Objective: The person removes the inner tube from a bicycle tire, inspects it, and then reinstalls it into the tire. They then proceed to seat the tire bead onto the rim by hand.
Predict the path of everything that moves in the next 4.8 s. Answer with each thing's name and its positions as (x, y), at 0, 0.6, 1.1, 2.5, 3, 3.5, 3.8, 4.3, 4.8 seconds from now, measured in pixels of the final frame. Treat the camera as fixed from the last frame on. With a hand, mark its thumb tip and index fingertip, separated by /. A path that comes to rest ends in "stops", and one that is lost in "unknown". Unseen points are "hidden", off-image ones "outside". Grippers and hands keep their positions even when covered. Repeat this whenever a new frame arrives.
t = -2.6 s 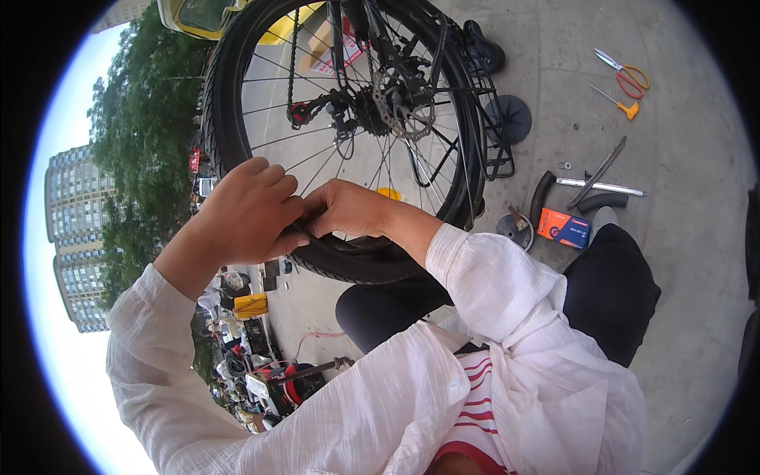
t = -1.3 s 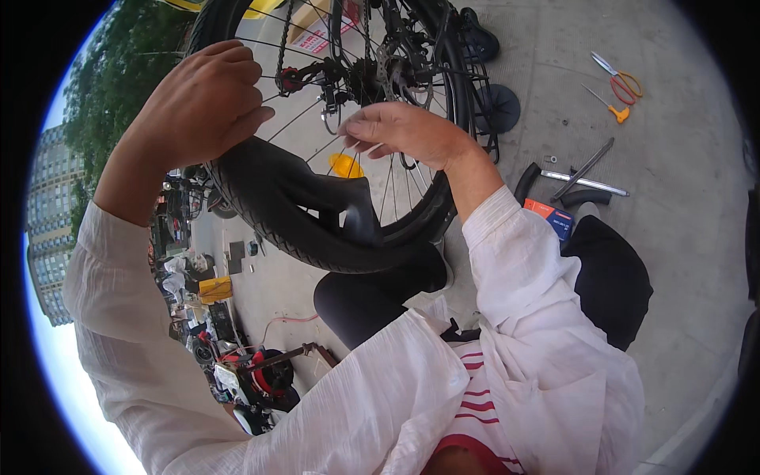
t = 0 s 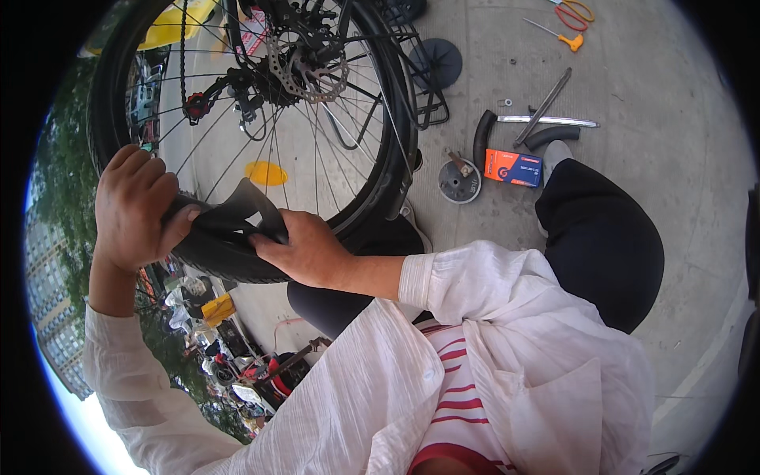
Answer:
bicycle wheel with black tire: (255, 113) (254, 121) (250, 123) (240, 123) (239, 123) (241, 119) (243, 115) (243, 121) (232, 132)
black rubber inner tube: (247, 214) (240, 242) (254, 210) (243, 209) (244, 205) (253, 202) (245, 196) (220, 180) (215, 182)
left hand: (191, 210)/(157, 200) (193, 214)/(155, 204) (192, 210)/(155, 199) (193, 206)/(159, 203) (192, 207)/(159, 199) (192, 205)/(157, 200) (176, 176)/(147, 173) (205, 272)/(157, 258) (295, 243)/(264, 241)
right hand: (255, 242)/(270, 238) (282, 313)/(271, 250) (306, 181)/(279, 210) (260, 215)/(257, 216) (260, 222)/(256, 218) (285, 227)/(289, 227) (280, 229)/(284, 229) (260, 230)/(272, 233) (254, 223)/(265, 227)

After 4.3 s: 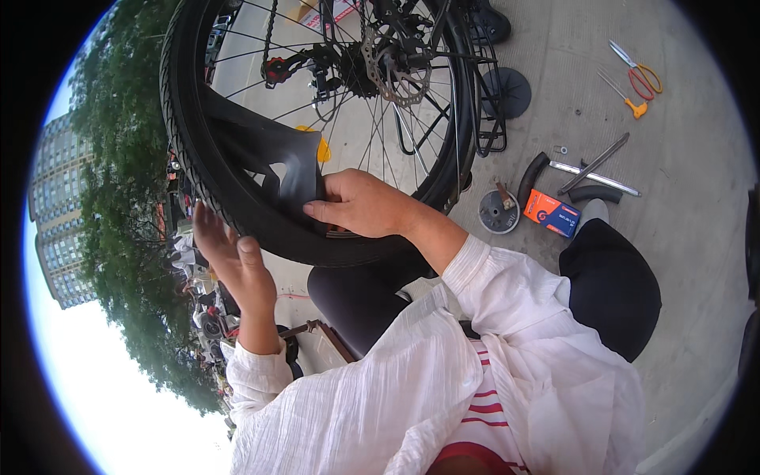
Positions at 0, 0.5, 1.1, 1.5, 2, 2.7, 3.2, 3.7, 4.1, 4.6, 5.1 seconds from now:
bicycle wheel with black tire: (318, 101) (305, 109) (283, 112) (319, 101) (314, 111) (313, 103) (315, 98) (313, 96) (319, 87) stops
black rubber inner tube: (283, 152) (281, 153) (257, 133) (257, 133) (257, 133) (257, 133) (257, 133) (257, 133) (257, 148) (257, 150) (269, 154)
left hand: (246, 237)/(194, 208) (337, 231)/(306, 221) (294, 211)/(267, 183) (350, 235)/(327, 221) (343, 233)/(319, 230) (336, 225)/(309, 214) (326, 224)/(317, 205) (338, 227)/(315, 212) (352, 228)/(328, 216) (372, 231)/(352, 219) (380, 232)/(363, 217)
right hand: (308, 210)/(317, 216) (305, 202)/(313, 209) (315, 105)/(337, 94) (395, 161)/(404, 166) (362, 201)/(379, 183) (356, 220)/(368, 210) (360, 223)/(372, 213) (316, 201)/(312, 176) (272, 122)/(273, 140) (263, 180)/(262, 167) (270, 196)/(277, 180)

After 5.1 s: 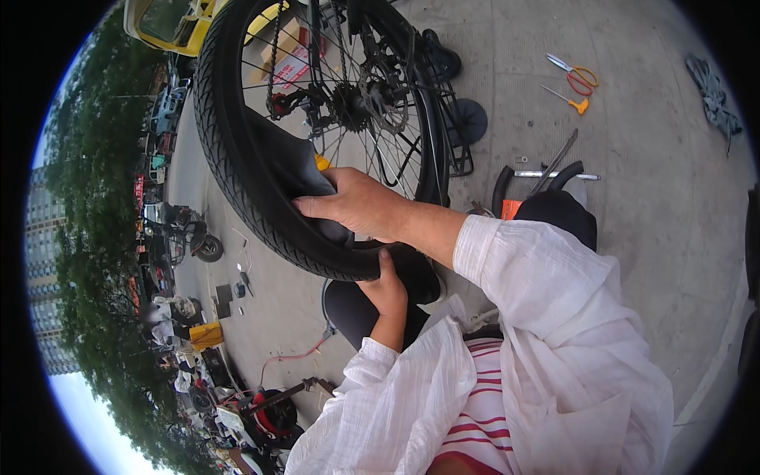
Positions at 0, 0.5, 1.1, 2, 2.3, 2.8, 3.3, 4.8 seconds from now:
bicycle wheel with black tire: (321, 125) (319, 126) (320, 123) (318, 126) (319, 125) (320, 125) (318, 125) (306, 144)
black rubber inner tube: (299, 164) (312, 164) (312, 157) (305, 163) (298, 163) (308, 158) (314, 166) (336, 134)
left hand: (385, 250)/(364, 241) (382, 252)/(368, 246) (385, 250)/(370, 242) (387, 252)/(374, 242) (389, 249)/(373, 240) (392, 250)/(375, 242) (391, 250)/(381, 243) (297, 233)/(337, 174)
right hand: (297, 206)/(295, 198) (314, 192)/(324, 193) (315, 220)/(320, 214) (328, 163)/(302, 190) (315, 189)/(305, 184) (295, 181)/(300, 154) (315, 165)/(316, 172) (339, 155)/(335, 156)

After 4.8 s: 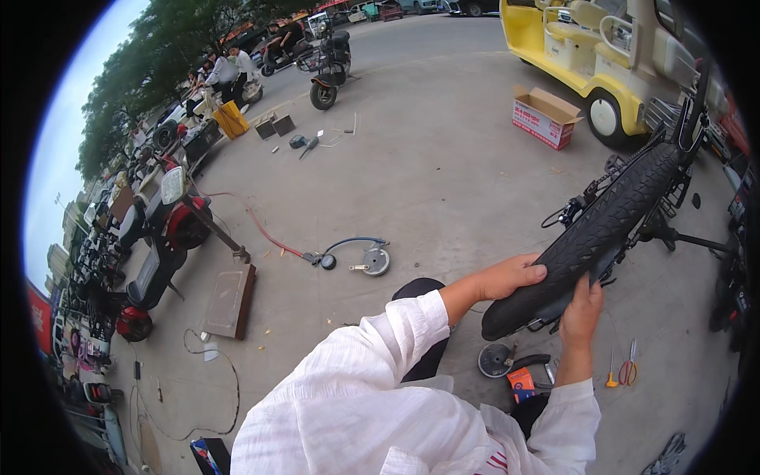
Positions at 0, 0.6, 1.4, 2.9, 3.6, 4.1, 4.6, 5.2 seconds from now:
bicycle wheel with black tire: (588, 240) (590, 235) (584, 238) (592, 229) (583, 231) (585, 233) (580, 235) (578, 228)
black rubber inner tube: (603, 264) (568, 258) (570, 246) (588, 249) (591, 261) (578, 250) (573, 244) (562, 235)
left hand: (545, 269)/(562, 264) (501, 252)/(536, 250) (514, 224)/(535, 242) (533, 266)/(539, 268) (546, 286)/(553, 282) (529, 278)/(534, 277) (529, 269)/(534, 267) (527, 247)/(533, 252)
right hand: (583, 266)/(572, 256) (554, 299)/(542, 293) (557, 265)/(542, 281) (570, 266)/(571, 257) (555, 275)/(554, 275) (557, 280)/(551, 286) (557, 275)/(556, 283) (547, 283)/(536, 273)

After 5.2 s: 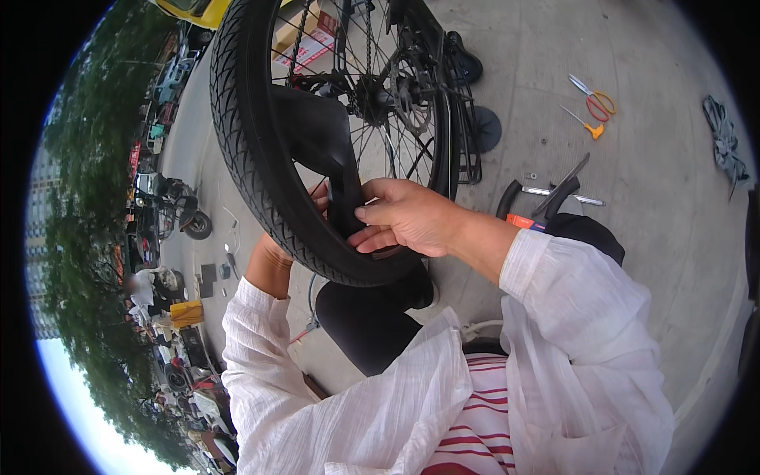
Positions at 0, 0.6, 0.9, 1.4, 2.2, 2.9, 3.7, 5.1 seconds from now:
bicycle wheel with black tire: (335, 121) (345, 119) (345, 117) (349, 116) (353, 111) (360, 106) (368, 109) (341, 125)
black rubber inner tube: (330, 148) (303, 159) (296, 159) (297, 158) (283, 144) (278, 117) hidden hidden
left hand: (324, 196)/(341, 185) (247, 240)/(291, 193) (245, 242)/(289, 194) (227, 231)/(286, 179) (231, 225)/(276, 167) (221, 231)/(290, 193) (263, 230)/(266, 194) (248, 272)/(261, 193)
right hand: (359, 209)/(349, 209) (343, 245)/(331, 244) (338, 258)/(326, 256) (348, 243)/(343, 244) (301, 183)/(279, 166) (298, 115)/(284, 105) (298, 62)/(254, 76) (310, 291)/(294, 264)

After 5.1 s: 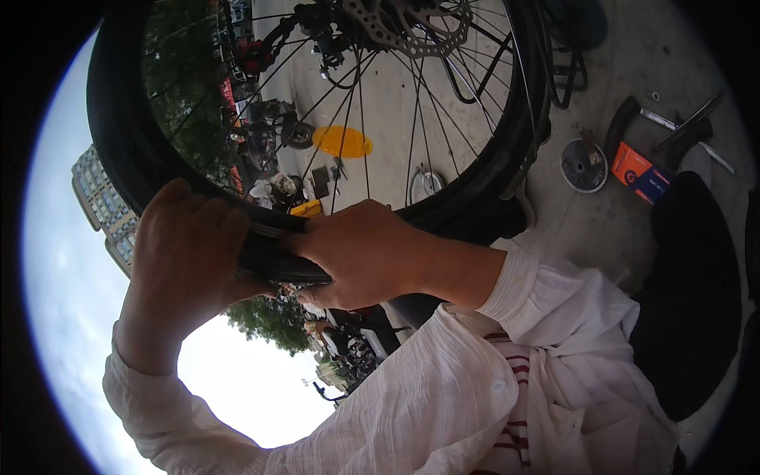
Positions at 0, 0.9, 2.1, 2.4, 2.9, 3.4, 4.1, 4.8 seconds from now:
bicycle wheel with black tire: (321, 83) (302, 77) (306, 96) (312, 93) (311, 94) (316, 96) (313, 113) (309, 146)
left hand: (249, 299)/(233, 234) (262, 287)/(244, 219) (270, 263)/(273, 260) (290, 271)/(289, 261) (323, 260)/(220, 252) (403, 241)/(379, 228) (407, 244)/(379, 230) (456, 251)/(408, 222)
right hand: (316, 295)/(306, 261) (133, 180)/(158, 212) (341, 259)/(327, 250) (339, 256)/(325, 245) (371, 237)/(362, 224) (393, 219)/(385, 213) (363, 264)/(349, 245) (346, 266)/(337, 215)

